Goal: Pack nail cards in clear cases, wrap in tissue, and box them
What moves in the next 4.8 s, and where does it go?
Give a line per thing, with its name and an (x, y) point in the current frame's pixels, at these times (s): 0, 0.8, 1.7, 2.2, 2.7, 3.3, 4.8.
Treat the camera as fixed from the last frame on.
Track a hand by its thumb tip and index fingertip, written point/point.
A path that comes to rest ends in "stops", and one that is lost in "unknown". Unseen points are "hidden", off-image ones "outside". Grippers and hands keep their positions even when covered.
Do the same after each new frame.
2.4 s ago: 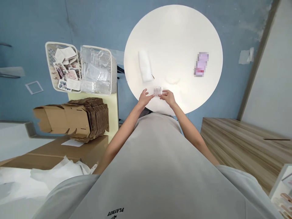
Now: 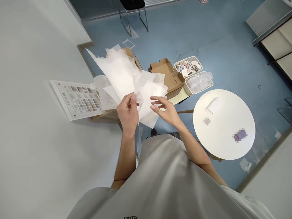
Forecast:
white tissue wrapping sheet: (127, 82) (133, 84) (160, 96) (207, 110) (222, 129) (204, 132) (207, 132)
left hand: (135, 94)/(139, 97) (160, 98)/(157, 99) (202, 120)/(205, 118) (246, 131)/(258, 126) (220, 114)/(213, 112) (200, 118)/(200, 119) (203, 126)/(201, 123)
right hand: (150, 106)/(148, 99) (164, 98)/(159, 101) (186, 101)/(181, 98) (240, 126)/(227, 122) (249, 142)/(238, 140) unknown

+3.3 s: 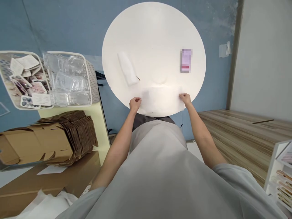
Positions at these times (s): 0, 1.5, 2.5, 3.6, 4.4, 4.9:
clear case with nail card: (146, 97) (151, 101) (149, 100) (154, 101) hidden hidden
white tissue wrapping sheet: (161, 99) (161, 98) (166, 99) (168, 94) (168, 93) (165, 95)
left hand: (140, 100)/(141, 99) (151, 101)/(147, 102) (144, 104)/(143, 102) (155, 103)/(154, 98) (161, 99)/(159, 96) (159, 101)/(159, 95)

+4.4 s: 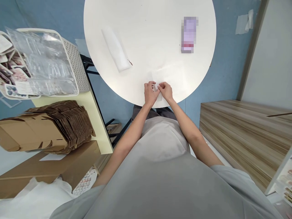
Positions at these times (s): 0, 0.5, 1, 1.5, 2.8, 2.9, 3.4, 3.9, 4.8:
white tissue wrapping sheet: (166, 80) (163, 83) (157, 86) (162, 89) (160, 85) (159, 86) (136, 77) (118, 55) (107, 43)
left hand: (158, 88)/(156, 84) (156, 90)/(155, 83) (148, 89)/(147, 86) (162, 95)/(161, 91) (159, 90)/(157, 88) (156, 90)/(154, 88) (132, 77)/(130, 75) (116, 58)/(114, 53) (93, 79)/(91, 75)
right hand: (158, 85)/(158, 86) (162, 86)/(162, 84) (156, 89)/(155, 89) (164, 92)/(163, 93) (164, 88)/(164, 87) (163, 89)/(163, 88) (138, 77)/(144, 76) (121, 54)/(124, 52) (106, 60)/(109, 61)

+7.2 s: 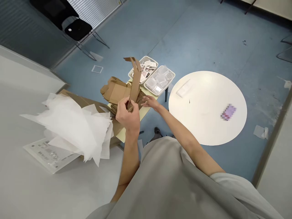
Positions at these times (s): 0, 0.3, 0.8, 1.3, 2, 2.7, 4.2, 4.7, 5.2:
brown cardboard mailer box: (135, 82) (185, 88) (195, 117) (193, 115) (192, 117) (193, 116) (192, 123) (194, 116) (195, 115)
left hand: (131, 101)/(131, 97) (180, 115)/(183, 114) (185, 128)/(186, 129) (185, 118)/(184, 111) (183, 116)/(183, 114) (184, 124)/(183, 115) (184, 121)/(183, 120) (185, 120)/(185, 113) (186, 122)/(188, 113)
right hand: (143, 96)/(143, 95) (218, 99)/(201, 101) (208, 129)/(205, 126) (194, 121)/(196, 116) unknown

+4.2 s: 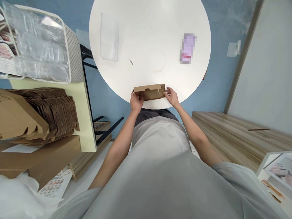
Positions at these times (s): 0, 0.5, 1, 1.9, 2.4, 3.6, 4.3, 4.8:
white tissue wrapping sheet: (109, 39) (109, 39) (109, 39) (109, 39) (109, 39) (115, 55) (152, 92) (153, 84)
long white tissue-wrapped packet: hidden hidden hidden hidden hidden (115, 55) (151, 92) (153, 85)
brown cardboard mailer box: (150, 92) (147, 82) (147, 81) (151, 80) (146, 66) (156, 73) (154, 76) (154, 76)
left hand: (141, 95)/(140, 93) (140, 94)/(136, 83) (143, 96)/(140, 81) (142, 92)/(140, 78) (134, 78)/(134, 71) (116, 57)/(114, 58) (150, 94)/(147, 93) (144, 79)/(143, 79)
right hand: (163, 91)/(166, 87) (161, 89)/(163, 86) (160, 86)/(160, 86) (162, 88)/(162, 88) (156, 80)/(156, 82) (165, 86)/(165, 83) (162, 93)/(159, 93) unknown

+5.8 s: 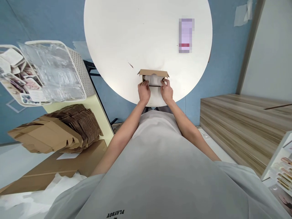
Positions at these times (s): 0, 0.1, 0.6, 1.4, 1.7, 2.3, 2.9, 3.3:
left hand: (151, 83)/(152, 81) (150, 84)/(150, 82) (150, 85)/(148, 87) (149, 85)/(139, 76) (149, 87)/(142, 77) (146, 94)/(143, 80) (145, 92)/(141, 72) (145, 90)/(143, 76)
right hand: (161, 84)/(159, 81) (160, 84)/(159, 82) (158, 85)/(157, 83) (158, 77)/(163, 75) (159, 76)/(159, 78) (155, 87)/(160, 80) (156, 86)/(162, 74) (158, 87)/(162, 77)

